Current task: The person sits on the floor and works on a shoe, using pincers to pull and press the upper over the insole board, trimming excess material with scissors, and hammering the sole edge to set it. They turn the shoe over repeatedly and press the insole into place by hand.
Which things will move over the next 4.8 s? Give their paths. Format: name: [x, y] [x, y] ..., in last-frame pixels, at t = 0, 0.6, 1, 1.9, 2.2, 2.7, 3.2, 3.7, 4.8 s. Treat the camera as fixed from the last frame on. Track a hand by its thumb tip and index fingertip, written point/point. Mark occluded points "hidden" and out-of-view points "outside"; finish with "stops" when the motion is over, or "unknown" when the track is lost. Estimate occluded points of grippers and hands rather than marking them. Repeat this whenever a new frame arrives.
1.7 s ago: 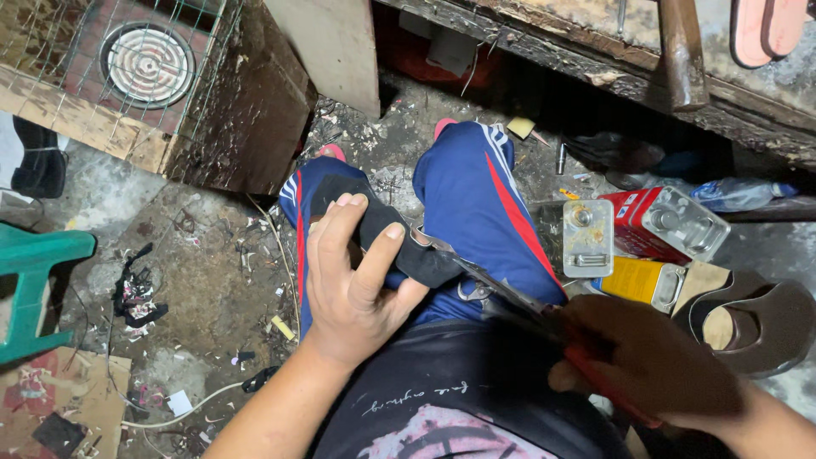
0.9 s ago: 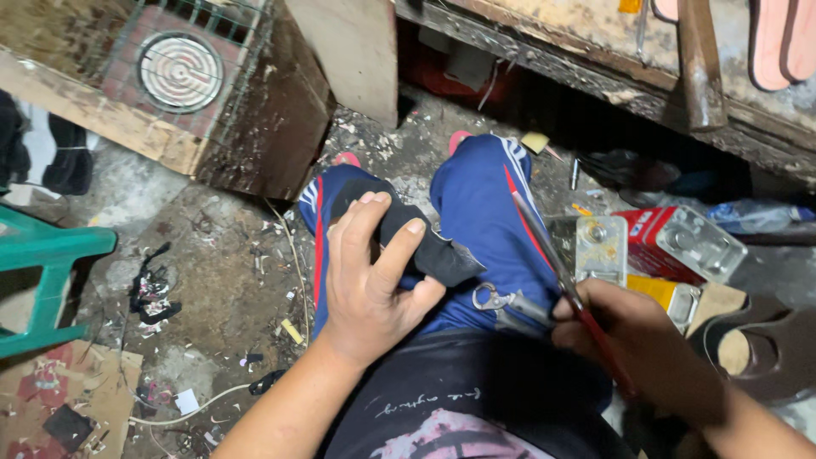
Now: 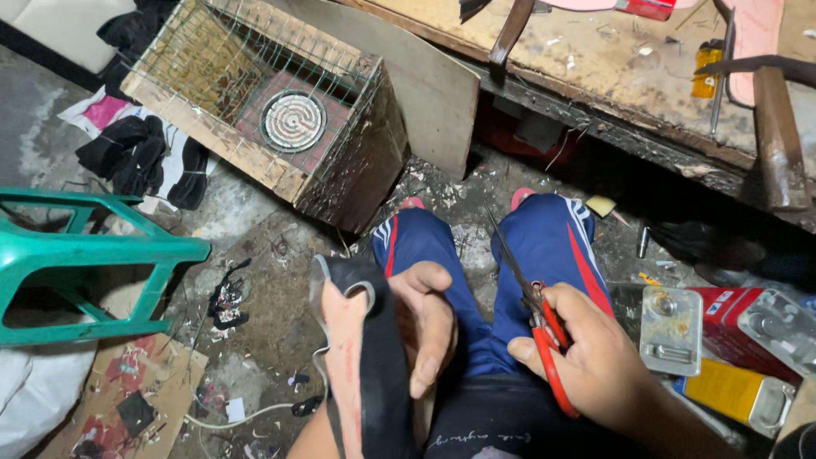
black wedge shoe with pink insole: [363, 363] [442, 353] [515, 244] [503, 251] [499, 258] [515, 242] [508, 248] [506, 252] [516, 256]
red-handled scissors: [535, 303] outside stops
metal pincers with gray handles: [586, 377] [586, 377] [586, 377] [614, 287] [610, 289] [619, 261] [606, 269] [595, 280] [617, 283]
left hand: [355, 268]/[444, 273] [449, 327]/[472, 273] [527, 259]/[551, 193] [540, 255]/[549, 203] [542, 273]/[557, 209] [561, 243]/[566, 205] [554, 250]/[563, 209] [547, 260]/[559, 216] [564, 256]/[567, 212]
right hand: [514, 345]/[539, 307] outside outside [589, 278]/[597, 239] [581, 282]/[589, 261] [574, 256]/[582, 243] [600, 251]/[605, 244] [572, 272]/[586, 257] [575, 273]/[591, 261]

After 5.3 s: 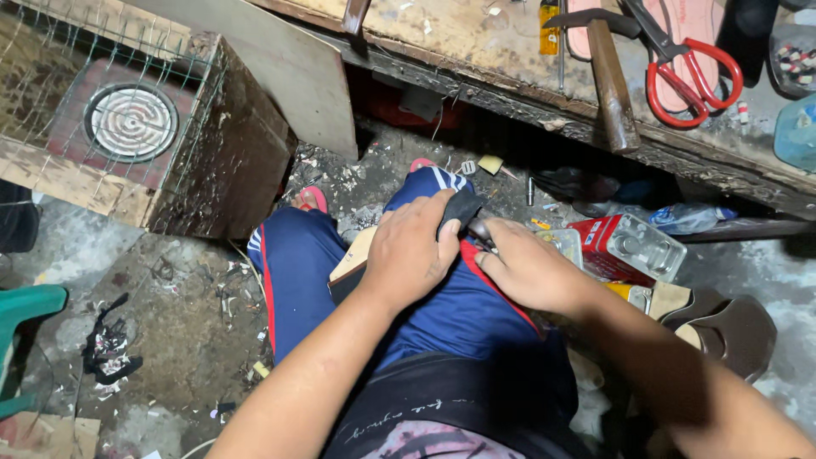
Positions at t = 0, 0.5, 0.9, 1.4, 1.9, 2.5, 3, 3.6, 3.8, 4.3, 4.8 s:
black wedge shoe with pink insole: [405, 245] [408, 256] [407, 248] [407, 255] [409, 262] [407, 264] [405, 269] [405, 266] stops
metal pincers with gray handles: [509, 255] [517, 265] [498, 268] [513, 264] [516, 287] [529, 272] [532, 280] [514, 290] [515, 271] [527, 263] [514, 283]
left hand: [456, 228]/[450, 193] [461, 247]/[456, 203] [448, 239]/[452, 201] [459, 237]/[455, 200] [467, 251]/[473, 213] [468, 246]/[462, 209] [474, 257]/[468, 216] [469, 252]/[478, 218] stops
right hand: [478, 258]/[481, 234] [489, 258]/[499, 243] [476, 276]/[481, 253] [488, 266]/[494, 247] [502, 304]/[511, 278] [511, 268]/[508, 251] [524, 280]/[529, 264] [499, 292]/[506, 270] [483, 279]/[488, 258] [507, 272]/[506, 263] [504, 273]/[506, 266]

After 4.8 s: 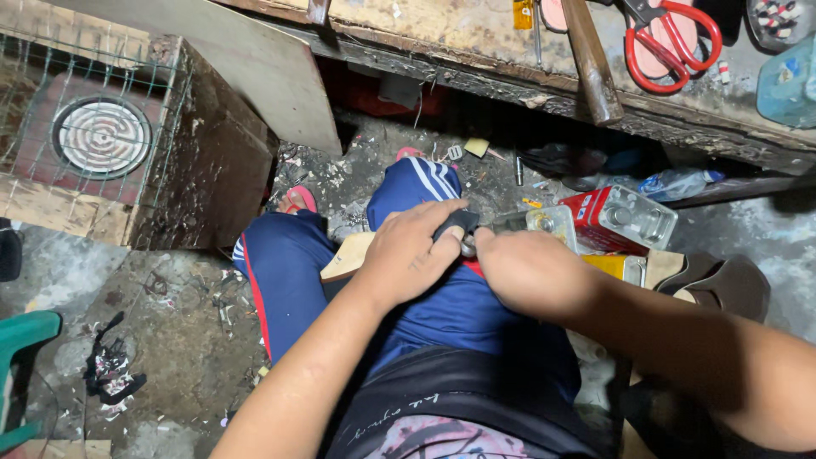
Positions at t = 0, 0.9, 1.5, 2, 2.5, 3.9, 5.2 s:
black wedge shoe with pink insole: [399, 252] [406, 253] [407, 248] [407, 256] [407, 239] [410, 240] [381, 244]
metal pincers with gray handles: [507, 265] [516, 265] [505, 242] [490, 283] [482, 342] [496, 327] [496, 327]
wooden-handled cobbler's hammer: [588, 46] [588, 46] [588, 46] [588, 46] [588, 46] [532, 207] [496, 142]
left hand: [455, 234]/[461, 204] [460, 240]/[464, 211] [443, 233]/[450, 206] [456, 248]/[460, 220] [438, 224]/[437, 197] [451, 230]/[447, 209] [383, 218]/[382, 179]
right hand: [496, 256]/[498, 249] [502, 262]/[509, 262] [470, 268]/[472, 246] [461, 303]/[456, 290] [451, 342]/[464, 305] [533, 245]/[531, 195] [419, 196]/[430, 179]

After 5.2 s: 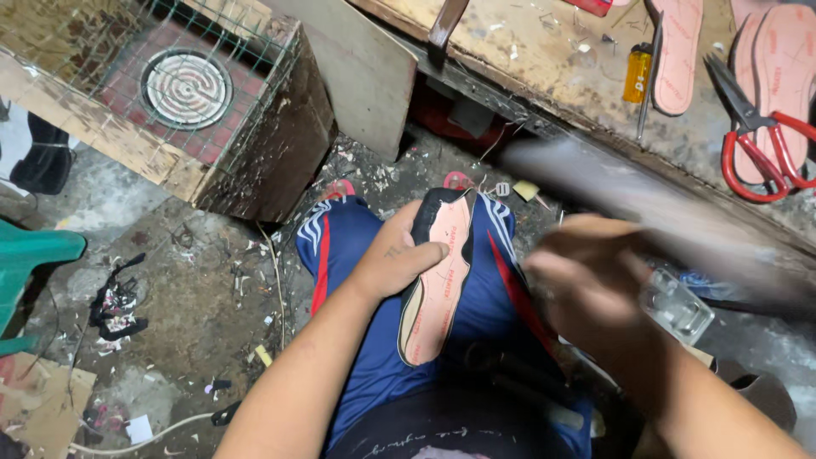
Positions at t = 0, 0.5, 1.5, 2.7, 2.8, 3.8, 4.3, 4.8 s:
black wedge shoe with pink insole: [433, 274] [433, 281] [450, 293] [454, 284] [459, 290] [452, 247] [336, 247] [339, 267]
wooden-handled cobbler's hammer: [606, 223] [490, 234] [649, 288] [590, 306] [625, 302] [656, 203] [652, 96] [666, 121]
left hand: [443, 250]/[451, 211] [445, 245]/[447, 204] [461, 300]/[481, 233] [462, 296]/[479, 249] [461, 300]/[473, 247] [463, 262]/[464, 204] [326, 227]/[300, 184] [359, 255]/[334, 227]
right hand: [505, 250]/[516, 234] [487, 273]/[518, 251] [593, 308]/[593, 295] [563, 335]/[570, 323] [583, 327]/[587, 305] [621, 237]/[627, 181] [650, 132]/[656, 94] [379, 257]/[382, 238]

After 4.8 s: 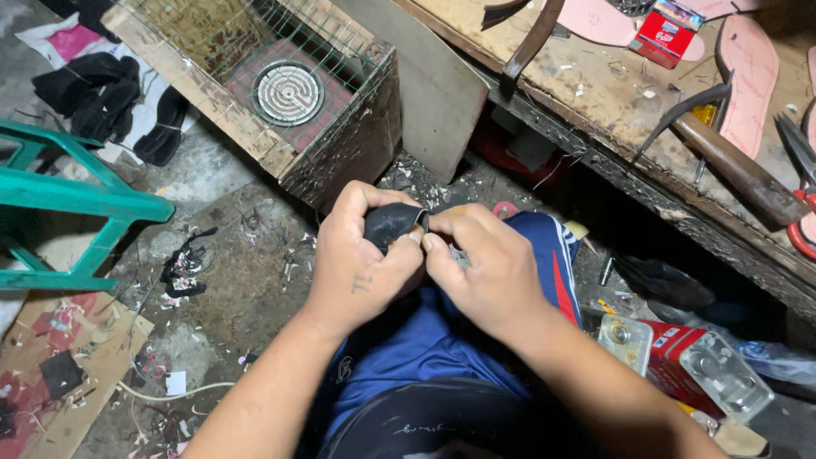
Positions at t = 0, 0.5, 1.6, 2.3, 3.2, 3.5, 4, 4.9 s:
black wedge shoe with pink insole: [395, 242] [377, 246] [410, 301] [382, 259] [370, 263] [371, 239] [407, 289] [348, 293]
metal pincers with gray handles: hidden hidden [486, 358] [430, 279] [449, 322] [417, 287] [517, 368] [563, 412]
left hand: [413, 235]/[398, 208] [388, 234]/[362, 208] [438, 342]/[443, 289] [387, 258]/[391, 220] [388, 258]/[377, 233] [383, 228]/[377, 206] [437, 315]/[427, 296] [330, 296]/[315, 269]
right hand: [430, 241]/[436, 224] [511, 345]/[534, 291] [493, 392]/[460, 390] [401, 277]/[409, 263] [429, 300]/[396, 304] [393, 287]/[395, 282] [504, 389]/[494, 362] [665, 308]/[676, 277]

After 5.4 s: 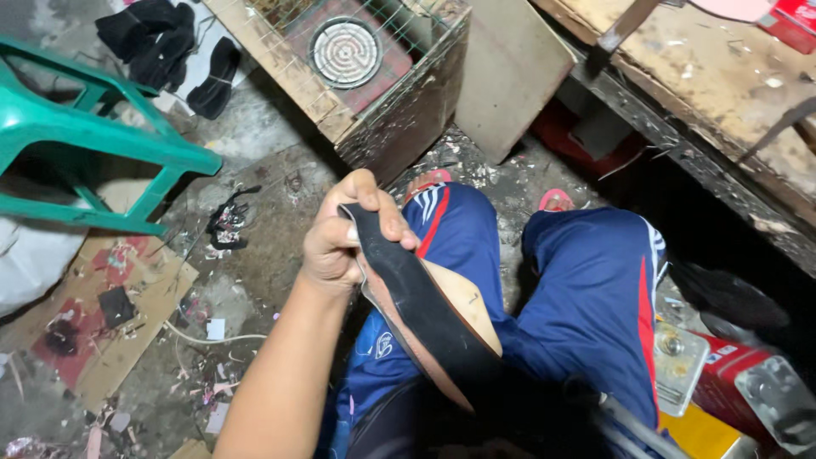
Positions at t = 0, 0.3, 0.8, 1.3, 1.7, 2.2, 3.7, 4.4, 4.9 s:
black wedge shoe with pink insole: [423, 306] [432, 304] [488, 316] [504, 322] [501, 320] [501, 319] [547, 339] [566, 351] [573, 355]
red-handled scissors: outside outside [719, 327] [683, 343] [662, 332] [676, 323] outside outside outside
left hand: [355, 234]/[367, 204] [384, 220]/[393, 193] [497, 214]/[507, 205] [525, 219]/[530, 215] [516, 218]/[525, 213] [523, 219]/[532, 211] [616, 260]/[628, 230] [651, 283]/[672, 249] [659, 299]/[675, 263]

